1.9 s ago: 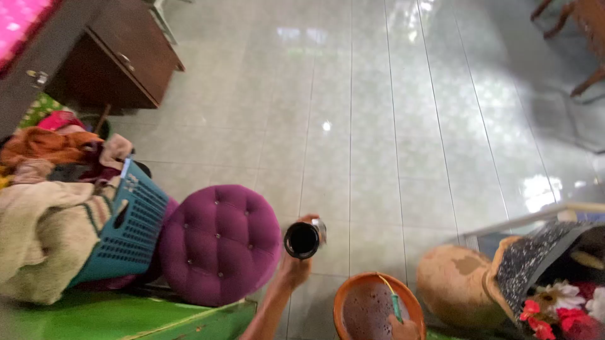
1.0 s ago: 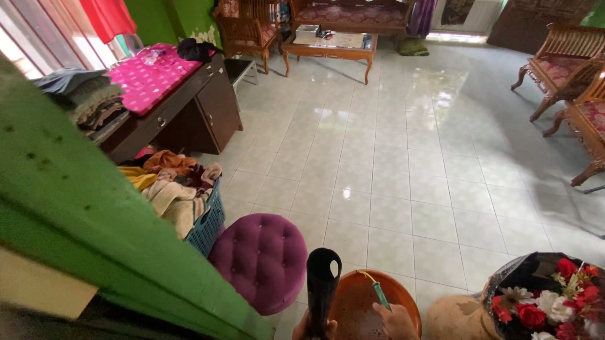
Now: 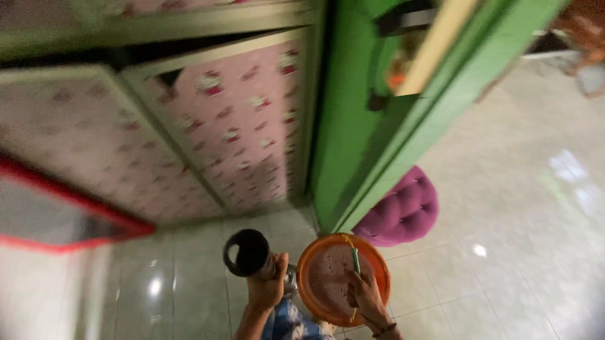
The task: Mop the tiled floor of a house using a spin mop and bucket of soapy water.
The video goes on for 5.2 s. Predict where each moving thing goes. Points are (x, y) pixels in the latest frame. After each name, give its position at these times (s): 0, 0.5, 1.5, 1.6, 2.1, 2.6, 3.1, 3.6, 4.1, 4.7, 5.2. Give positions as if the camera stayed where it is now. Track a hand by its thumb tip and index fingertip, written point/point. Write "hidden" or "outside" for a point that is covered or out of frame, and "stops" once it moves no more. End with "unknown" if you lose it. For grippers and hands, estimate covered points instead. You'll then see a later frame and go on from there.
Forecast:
spin mop with metal handle: (262, 264) (122, 330) outside outside outside outside outside outside outside outside outside
orange plastic bucket: (342, 280) (265, 274) (22, 280) outside outside outside outside outside outside outside outside
left hand: (285, 256)/(279, 271) (152, 310)/(158, 330) outside outside outside outside outside outside outside outside outside
right hand: (350, 271)/(352, 283) (276, 270)/(271, 273) (17, 273)/(30, 266) outside/(3, 263) outside outside outside outside outside outside outside

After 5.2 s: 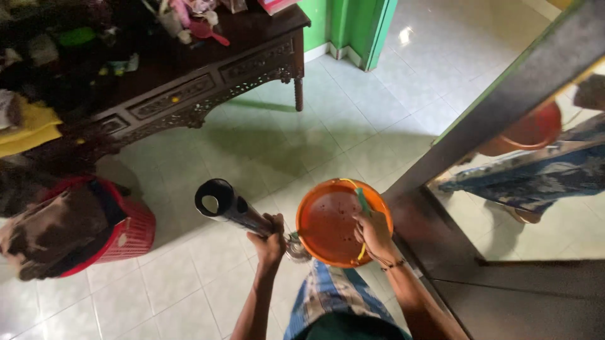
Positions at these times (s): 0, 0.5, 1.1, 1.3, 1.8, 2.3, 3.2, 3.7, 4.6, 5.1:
spin mop with metal handle: (248, 219) (286, 106) (336, 38) (348, 21) (383, 29) (388, 33) (376, 58) (370, 71) (392, 97) (390, 107)
orange plastic bucket: (343, 223) (366, 143) (394, 100) (403, 97) (417, 106) (414, 109) (411, 113) stops
left hand: (281, 215)/(278, 225) (311, 104)/(307, 112) (357, 35)/(352, 45) (368, 19)/(366, 29) (372, 23)/(370, 28) (369, 10)/(365, 18) unknown
right hand: (356, 212)/(365, 223) (377, 116)/(382, 125) (408, 73)/(408, 80) (416, 70)/(413, 76) (425, 85)/(421, 90) (423, 93)/(419, 98) (390, 84)/(377, 98) (373, 68)/(370, 71) (397, 85)/(392, 88) (399, 96)/(392, 98)

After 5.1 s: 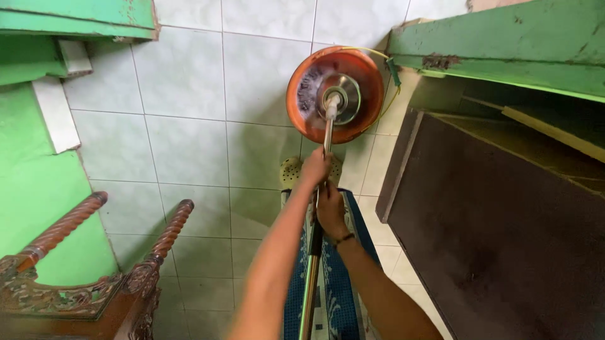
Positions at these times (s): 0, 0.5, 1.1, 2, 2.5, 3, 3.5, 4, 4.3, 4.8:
spin mop with metal handle: (321, 189) (320, 180) (332, 198) (322, 160) (332, 144) (332, 154) (333, 161) (332, 167) (329, 170) (327, 173)
left hand: (331, 154)/(326, 152) (329, 144)/(322, 137) (341, 159)/(337, 159) (329, 164)/(328, 151) (326, 161)/(323, 150) (329, 90)/(329, 89) (342, 119)/(336, 109) (338, 122)/(335, 123) stops
right hand: (322, 181)/(314, 191) (319, 167)/(314, 176) (325, 211)/(319, 212) (384, 90)/(363, 89) (375, 98)/(375, 111) (377, 120)/(381, 126) (362, 133)/(370, 130) (350, 134)/(383, 93) (346, 137)/(351, 123) (340, 127)/(350, 127)

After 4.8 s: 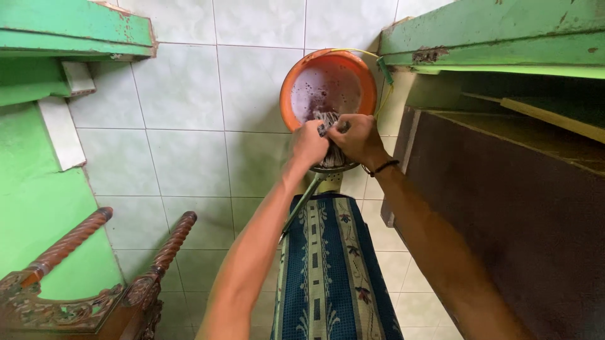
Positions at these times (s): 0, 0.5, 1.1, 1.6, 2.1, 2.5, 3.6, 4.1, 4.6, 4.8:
spin mop with metal handle: (320, 176) (321, 179) (313, 183) (319, 182) (320, 180) (321, 188) (258, 266) outside outside outside
left hand: (329, 128)/(325, 127) (323, 122)/(313, 136) (315, 113)/(308, 127) (321, 106)/(319, 116) (319, 99)/(316, 115) (298, 102)/(306, 106) (274, 281)/(271, 254) outside outside outside
right hand: (330, 128)/(340, 128) (390, 100)/(367, 96) (327, 112)/(335, 127) (331, 122)/(333, 128) (330, 144)/(339, 147) (339, 142)/(360, 145) (243, 263)/(197, 224) outside outside outside

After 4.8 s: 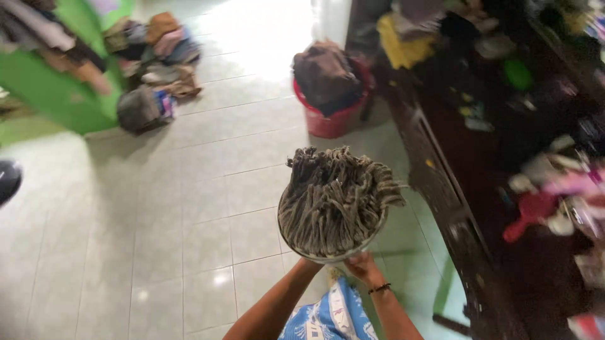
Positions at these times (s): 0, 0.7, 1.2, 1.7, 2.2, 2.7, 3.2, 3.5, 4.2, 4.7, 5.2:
spin mop with metal handle: (336, 208) (169, 160) (58, 191) (14, 182) outside outside outside outside outside outside outside
left hand: (331, 222)/(329, 230) (176, 170)/(198, 159) (63, 186)/(89, 189) (5, 177)/(22, 181) outside outside outside outside outside outside outside
right hand: (328, 246)/(331, 233) (239, 190)/(249, 190) (126, 202)/(116, 192) (54, 181)/(49, 175) outside outside outside outside outside outside outside

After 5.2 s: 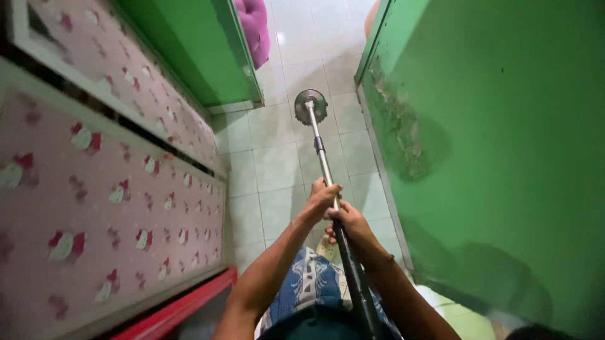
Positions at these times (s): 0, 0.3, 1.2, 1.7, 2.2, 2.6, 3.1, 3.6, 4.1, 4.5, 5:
spin mop with metal handle: (329, 181) (330, 130) (310, 67) (326, 42) (341, 63) (325, 42) (301, 84) (313, 98) (333, 74) (347, 98) (338, 109)
left hand: (340, 187)/(334, 187) (339, 139)/(334, 139) (320, 91)/(318, 93) (335, 70)/(326, 70) (352, 88)/(347, 91) (334, 75)/(334, 80) (323, 116)/(323, 120) (333, 134)/(330, 138) (345, 112)/(334, 109) (357, 131)/(353, 134) (353, 148)/(354, 151)
right hand: (331, 213)/(329, 206) (338, 173)/(340, 168) (315, 82)/(319, 87) (332, 62)/(335, 65) (348, 91)/(347, 94) (331, 64)/(329, 69) (322, 103)/(320, 102) (329, 127)/(333, 128) (343, 102)/(340, 105) (352, 130)/(356, 126) (352, 147)/(355, 140)

